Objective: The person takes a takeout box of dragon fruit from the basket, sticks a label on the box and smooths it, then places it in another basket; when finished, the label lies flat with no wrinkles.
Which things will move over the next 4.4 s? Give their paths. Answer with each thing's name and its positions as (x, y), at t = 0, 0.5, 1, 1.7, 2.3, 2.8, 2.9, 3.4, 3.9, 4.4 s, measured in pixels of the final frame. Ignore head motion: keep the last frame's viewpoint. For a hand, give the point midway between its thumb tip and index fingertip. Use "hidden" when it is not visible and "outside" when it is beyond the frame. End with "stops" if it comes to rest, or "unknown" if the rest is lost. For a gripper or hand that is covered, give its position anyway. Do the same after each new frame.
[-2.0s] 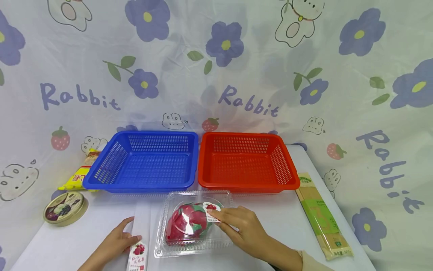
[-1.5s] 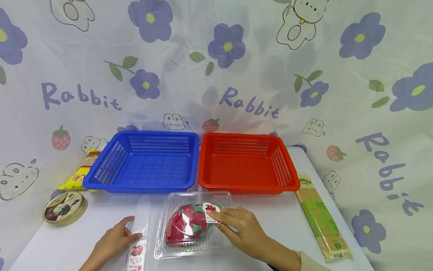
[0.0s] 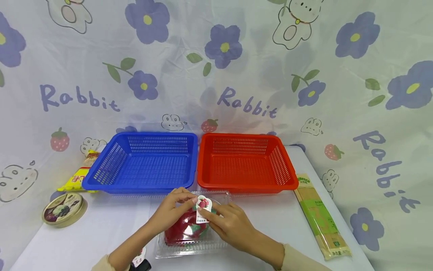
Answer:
left hand: (194, 203) (193, 203) (193, 207) (193, 206) (194, 206) (192, 201) (191, 200) (158, 209) (153, 215) (158, 221)
right hand: (198, 219) (195, 217) (196, 219) (201, 230) (202, 234) (203, 234) (203, 232) (224, 216) (227, 220) (226, 223)

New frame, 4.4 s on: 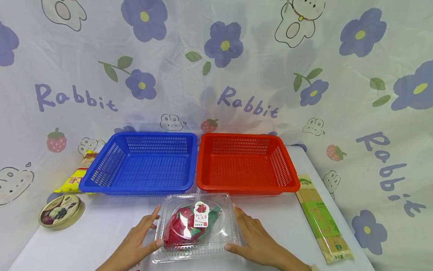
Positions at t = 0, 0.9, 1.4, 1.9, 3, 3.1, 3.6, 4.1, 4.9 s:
left hand: (157, 225) (161, 231) (164, 235) stops

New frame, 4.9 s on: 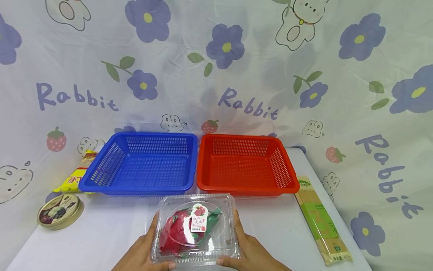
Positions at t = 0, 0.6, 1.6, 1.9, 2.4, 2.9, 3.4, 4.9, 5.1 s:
clear plastic takeout box of dragon fruit: (196, 230) (196, 229) (197, 228) (198, 227) (199, 224) (201, 221) (201, 219) (206, 213) (207, 212)
white dragon fruit label sticker: (199, 218) (200, 217) (201, 215) (201, 215) (202, 213) (205, 210) (205, 209) (211, 202) (212, 202)
left hand: (162, 236) (162, 236) (164, 234) (164, 234) (164, 232) (165, 230) (165, 228) (171, 221) (171, 219)
right hand: (223, 233) (224, 232) (225, 230) (227, 231) (228, 230) (229, 228) (230, 227) (235, 219) (237, 215)

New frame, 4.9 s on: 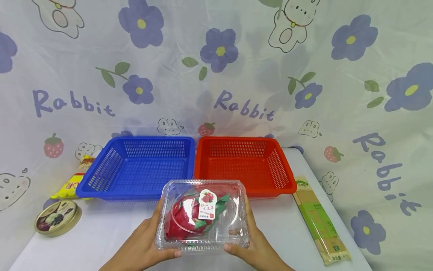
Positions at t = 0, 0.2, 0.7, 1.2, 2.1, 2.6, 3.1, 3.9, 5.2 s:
clear plastic takeout box of dragon fruit: (203, 215) (204, 214) (205, 212) (205, 211) (206, 210) (208, 210) (209, 207) (212, 199) (220, 186)
white dragon fruit label sticker: (208, 204) (208, 204) (210, 201) (210, 201) (211, 199) (212, 197) (215, 194) (219, 186) (226, 175)
left hand: (167, 224) (168, 222) (169, 222) (170, 220) (172, 218) (173, 217) (174, 217) (176, 219) (179, 219)
right hand: (232, 220) (234, 217) (236, 210) (236, 209) (240, 203) (241, 200) (244, 198) (247, 191) (253, 181)

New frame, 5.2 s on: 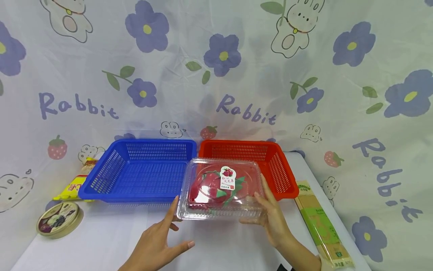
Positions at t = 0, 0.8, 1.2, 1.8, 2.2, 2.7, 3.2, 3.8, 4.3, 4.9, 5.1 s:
clear plastic takeout box of dragon fruit: (222, 189) (226, 179) (227, 175) (230, 171) (231, 169) (231, 166) (233, 165) stops
white dragon fruit label sticker: (228, 178) (231, 168) (232, 166) (235, 161) (236, 158) stops
left hand: (181, 221) (183, 224) (184, 223) (184, 224) (185, 225) (186, 225) stops
right hand: (255, 184) (258, 175) (258, 172) (260, 168) (261, 165) (261, 163) (262, 161) stops

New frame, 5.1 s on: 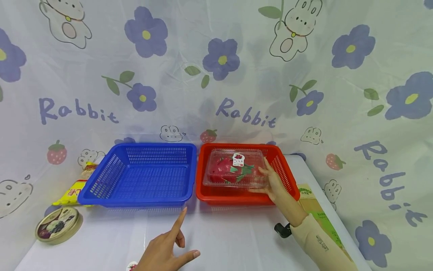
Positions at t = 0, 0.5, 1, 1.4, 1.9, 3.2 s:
left hand: (188, 231) (192, 216) (197, 206) (198, 200) (198, 194) unknown

